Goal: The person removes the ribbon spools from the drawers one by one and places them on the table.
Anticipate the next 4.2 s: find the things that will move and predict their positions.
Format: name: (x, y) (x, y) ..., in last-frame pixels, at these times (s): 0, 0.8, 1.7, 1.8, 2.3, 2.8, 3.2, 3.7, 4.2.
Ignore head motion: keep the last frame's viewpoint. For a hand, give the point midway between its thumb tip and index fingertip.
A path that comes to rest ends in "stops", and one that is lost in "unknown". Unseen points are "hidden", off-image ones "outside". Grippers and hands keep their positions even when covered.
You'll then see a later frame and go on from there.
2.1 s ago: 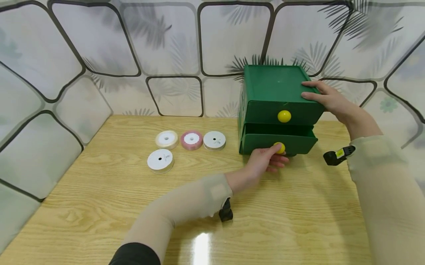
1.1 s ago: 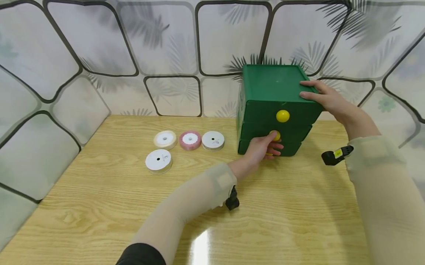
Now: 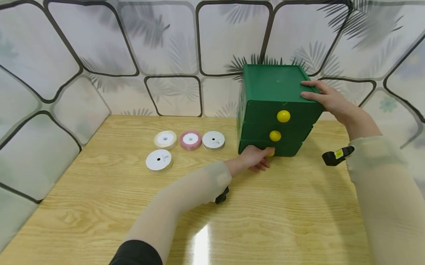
green drawer with yellow knob: (271, 149) (271, 152) (274, 172) (274, 175) (275, 183) (276, 186) stops
left hand: (272, 156) (273, 159) (276, 180) (277, 183) (279, 193) (279, 198) (271, 201) (262, 176) (263, 157)

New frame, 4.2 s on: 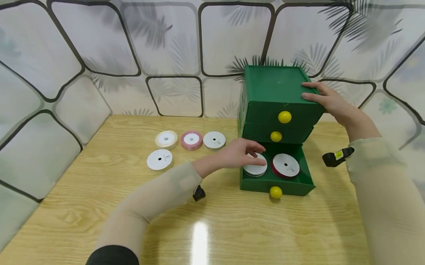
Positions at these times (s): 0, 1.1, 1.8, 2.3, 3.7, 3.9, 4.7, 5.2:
white ribbon spool: (255, 164) (256, 165) (260, 165) (261, 165) (264, 164) (263, 162) (251, 157) (232, 163)
left hand: (264, 157) (259, 168) (264, 168) (266, 165) (266, 166) (266, 163) (255, 158) (236, 164)

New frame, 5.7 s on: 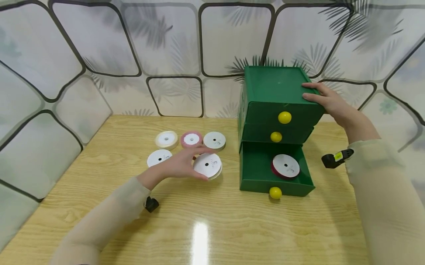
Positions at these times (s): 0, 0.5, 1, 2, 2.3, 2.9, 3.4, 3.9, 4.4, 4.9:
white ribbon spool: (207, 166) (191, 160) stops
left hand: (212, 165) (195, 160) (192, 160) (193, 160) (198, 159) (238, 161) (274, 163) (288, 164) stops

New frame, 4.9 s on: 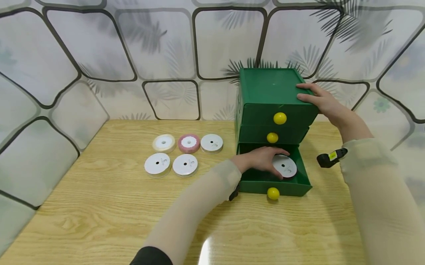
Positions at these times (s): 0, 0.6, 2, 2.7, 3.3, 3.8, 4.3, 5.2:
red ribbon spool: (284, 166) (283, 167) (279, 163) (259, 157) (239, 156) (222, 159) (215, 163) (212, 165)
left hand: (286, 166) (284, 166) (280, 164) (259, 158) (239, 158) (222, 160) (215, 163) (213, 166)

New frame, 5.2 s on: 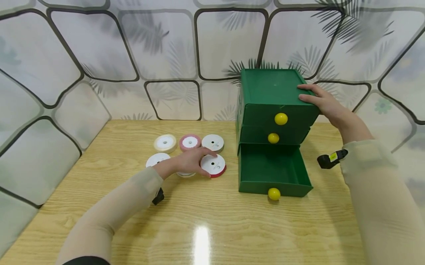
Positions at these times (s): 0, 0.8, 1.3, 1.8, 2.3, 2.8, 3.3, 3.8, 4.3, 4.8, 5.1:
green drawer with yellow knob: (275, 188) (275, 188) (275, 188) (275, 188) (274, 189) (274, 187) (274, 186) (273, 177) (271, 162) (269, 154) (269, 151)
left hand: (214, 166) (231, 166) (250, 186) (266, 199) (273, 200) (277, 196) (277, 194) (276, 183) (274, 168) (271, 158) (271, 155)

